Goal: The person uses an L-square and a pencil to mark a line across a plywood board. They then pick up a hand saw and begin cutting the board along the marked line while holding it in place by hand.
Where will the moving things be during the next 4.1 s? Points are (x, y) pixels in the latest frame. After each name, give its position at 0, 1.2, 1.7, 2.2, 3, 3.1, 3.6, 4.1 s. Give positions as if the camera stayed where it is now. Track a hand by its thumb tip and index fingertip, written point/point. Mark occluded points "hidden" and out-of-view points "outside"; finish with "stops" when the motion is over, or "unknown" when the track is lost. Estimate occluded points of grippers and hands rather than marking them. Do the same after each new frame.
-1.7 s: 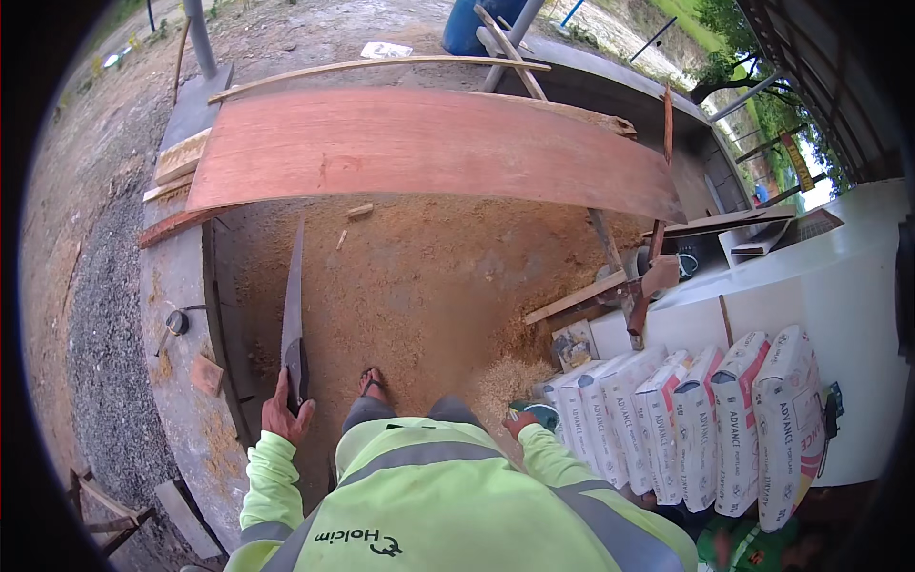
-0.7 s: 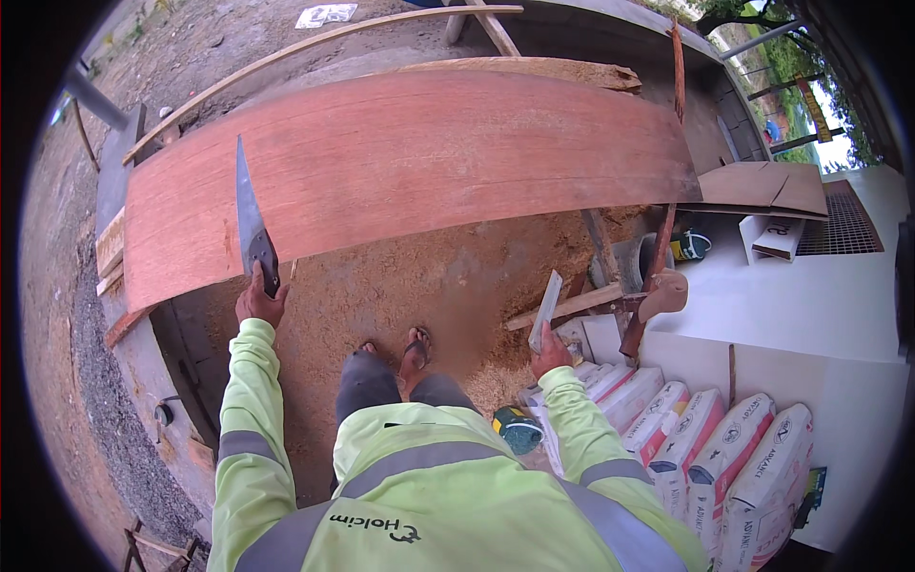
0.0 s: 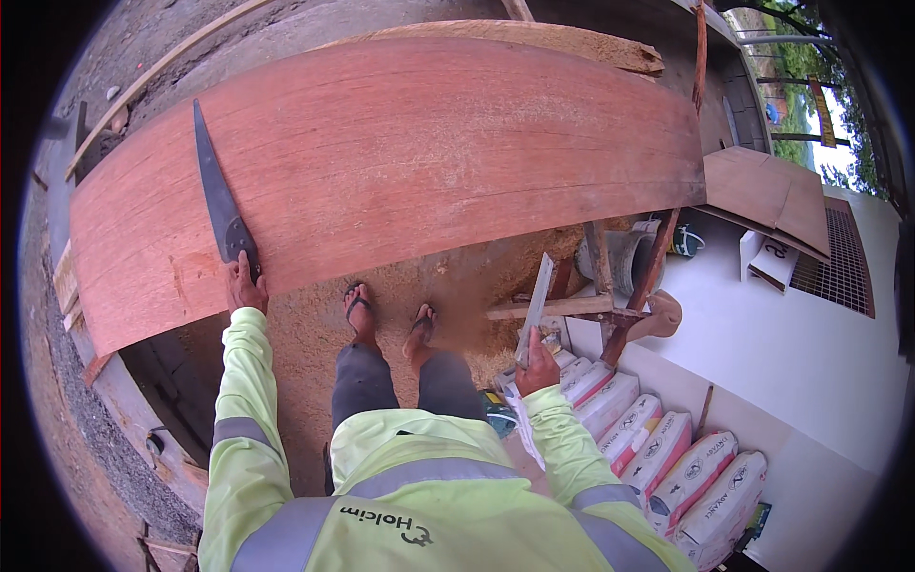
metal L-square: (535, 310) (480, 208) (474, 202) (470, 202) stops
left hand: (262, 278)/(240, 250) (495, 261)/(493, 257) (478, 254)/(478, 254) stops
right hand: (524, 360)/(537, 325) (501, 274)/(489, 239) (500, 261)/(479, 226) (500, 264)/(478, 225) (527, 263)/(505, 232) unknown

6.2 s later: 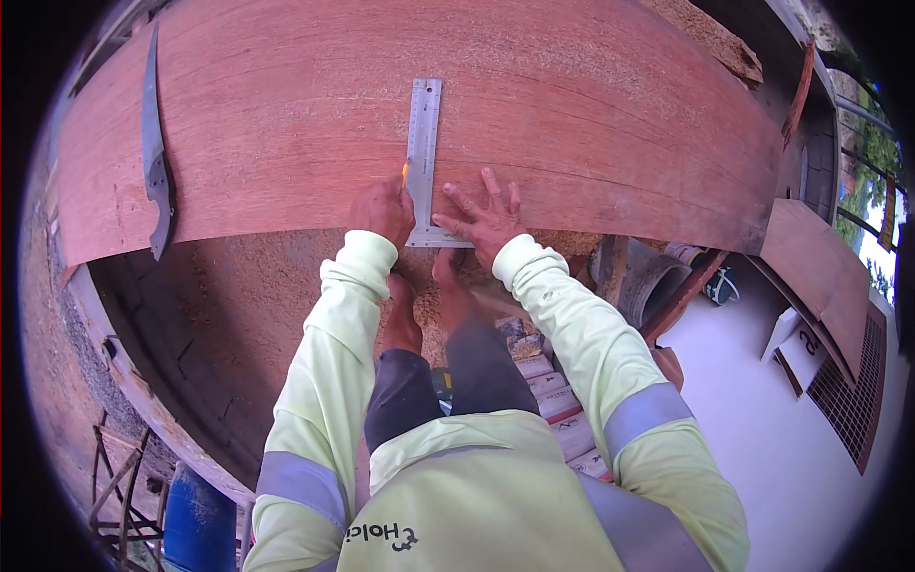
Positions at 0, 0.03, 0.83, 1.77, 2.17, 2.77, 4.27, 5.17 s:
hand saw with black handle: (153, 146) (153, 146) (153, 146) (153, 146) (153, 146) (153, 146) (138, 110) (253, 42)
metal L-square: (422, 160) (421, 160) hidden (548, 208) (440, 95) (103, 140) (101, 149) (101, 149)
left hand: (405, 190)/(400, 191) (405, 190)/(400, 191) (393, 285)/(391, 286) unknown

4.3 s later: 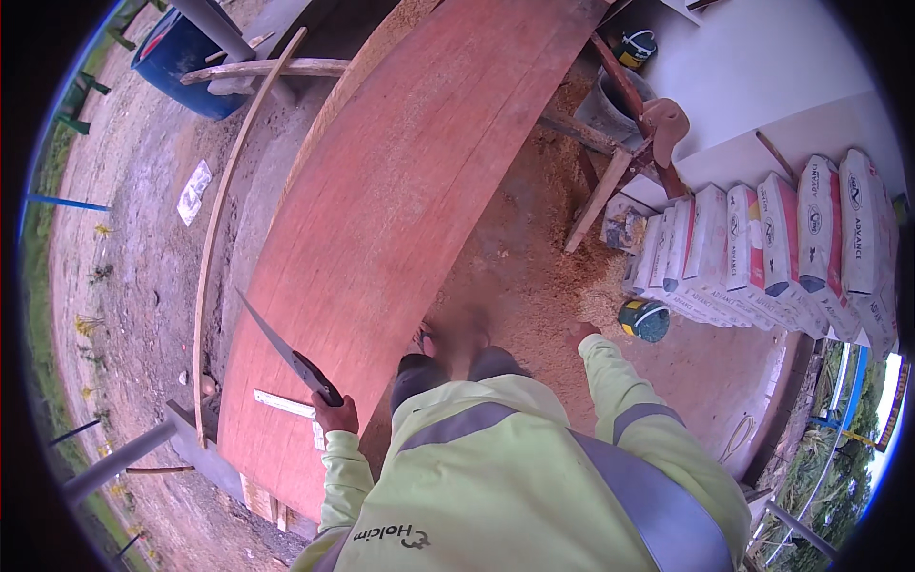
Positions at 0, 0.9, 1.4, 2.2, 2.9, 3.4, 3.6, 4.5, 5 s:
hand saw with black handle: (290, 356) (321, 255) (350, 248) (343, 251) (316, 285) (336, 179) (352, 156) (413, 144) (443, 197)
long reddish plywood board: (380, 212) (380, 212) (380, 212) (380, 212) (411, 193) (444, 149) (449, 137) (416, 140) (416, 140)
left hand: (350, 395)/(329, 390) (342, 330)/(332, 330) (380, 318)/(370, 320) (373, 344)/(359, 344) (354, 350)/(346, 354) (362, 229)/(353, 234) (373, 200)/(362, 201) (353, 177)/(354, 156) (381, 192)/(391, 180)
right hand: (571, 339)/(578, 328) (532, 308)/(541, 300) (514, 186)/(516, 178) (539, 247)/(539, 239) (506, 207)/(518, 197) (534, 131)/(546, 152) (533, 128)/(549, 150) (514, 201)/(524, 204) (486, 268)/(491, 267)

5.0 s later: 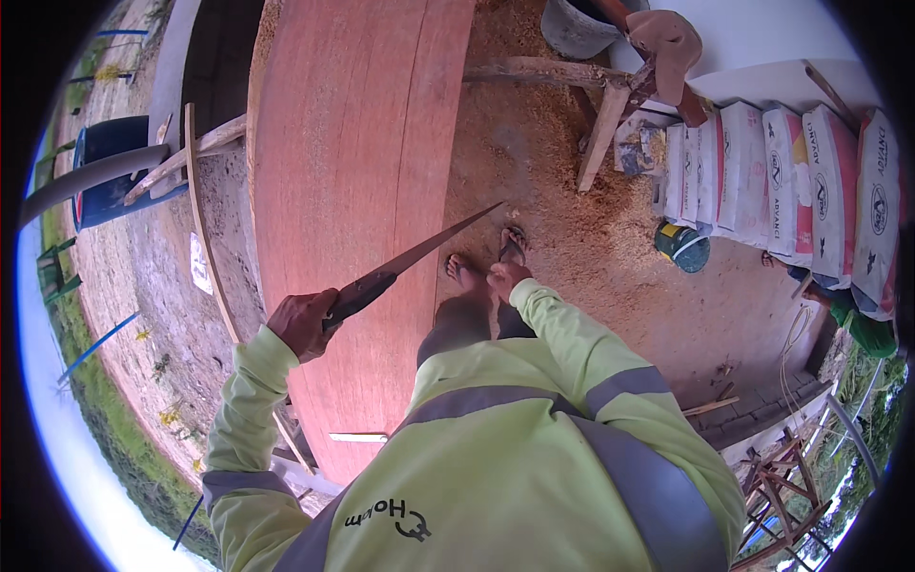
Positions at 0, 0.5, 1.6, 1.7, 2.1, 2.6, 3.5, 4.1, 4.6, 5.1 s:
hand saw with black handle: (403, 262) (456, 238) (423, 269) (421, 267) (414, 269) (429, 266) (387, 281) (399, 283) (415, 278) (432, 269)
left hand: (333, 323)/(335, 306) (388, 271)/(403, 238) (366, 304)/(375, 264) (365, 300)/(372, 263) (356, 301)/(364, 269) (374, 289)/(381, 265) (295, 313)/(341, 287) (315, 309)/(366, 285) (346, 295)/(392, 272) (361, 285)/(404, 264)
right hand: (488, 278)/(494, 268) (606, 336)/(609, 332) (427, 253)/(423, 255) (428, 253)/(423, 256) (429, 254)/(425, 258) (429, 257)/(426, 262) (507, 385)/(508, 384) (494, 393)/(495, 389) (507, 395)/(506, 389) (505, 403)/(505, 398)

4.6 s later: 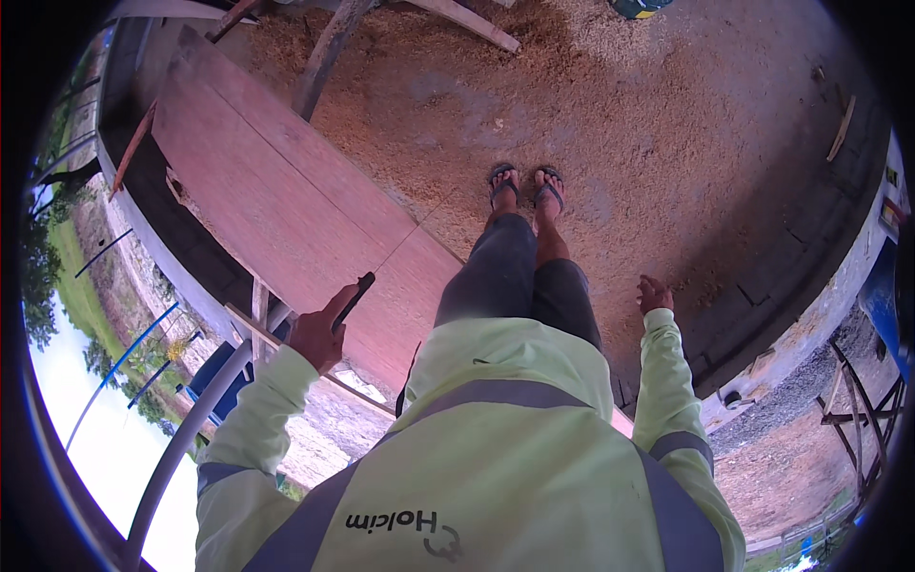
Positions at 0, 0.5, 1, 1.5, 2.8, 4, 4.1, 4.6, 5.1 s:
hand saw with black handle: (386, 262) (402, 242) (422, 221) (428, 212) (359, 295) (401, 249) (427, 220) (427, 222) (419, 229)
left hand: (345, 325)/(355, 277) (360, 306)/(371, 261) (381, 285)/(392, 242) (390, 270)/(401, 230) (321, 357)/(324, 318) (356, 315)/(360, 275) (383, 282)/(386, 246) (382, 290)/(386, 253) (371, 295)/(375, 264)
right hand: (641, 281)/(639, 275) (650, 290)/(649, 285) (641, 282)/(640, 276) (644, 290)/(644, 283) (659, 290)/(658, 285) (655, 269)/(653, 265) (653, 265)/(651, 260) (652, 262)/(649, 257) (655, 254)/(651, 250)

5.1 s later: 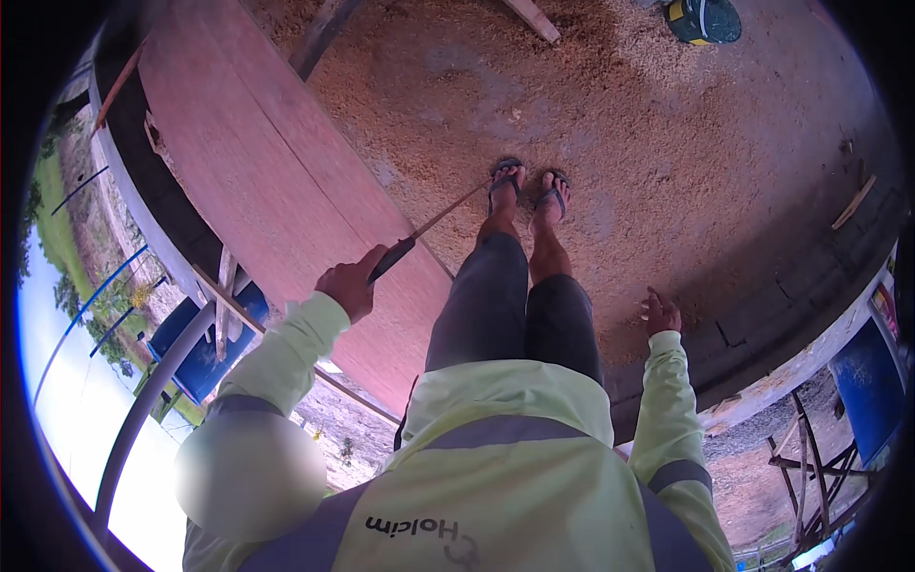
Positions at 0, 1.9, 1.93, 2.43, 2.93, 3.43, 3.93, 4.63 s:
hand saw with black handle: (423, 229) (349, 298) (367, 282) (361, 287) (347, 297) (342, 303) (335, 310) (429, 223)
left hand: (358, 294)/(368, 260) (309, 356)/(318, 313) (320, 344)/(330, 301) (306, 361)/(314, 315) (294, 370)/(304, 328) (292, 371)/(302, 331) (283, 377)/(294, 340) (379, 282)/(386, 242)
right hand: (655, 296)/(652, 290) (671, 303)/(668, 297) (669, 301)/(666, 294) (668, 307)/(666, 303) (670, 307)/(667, 300) (666, 315)/(664, 309) (671, 311)/(668, 306) (663, 305)/(658, 297)

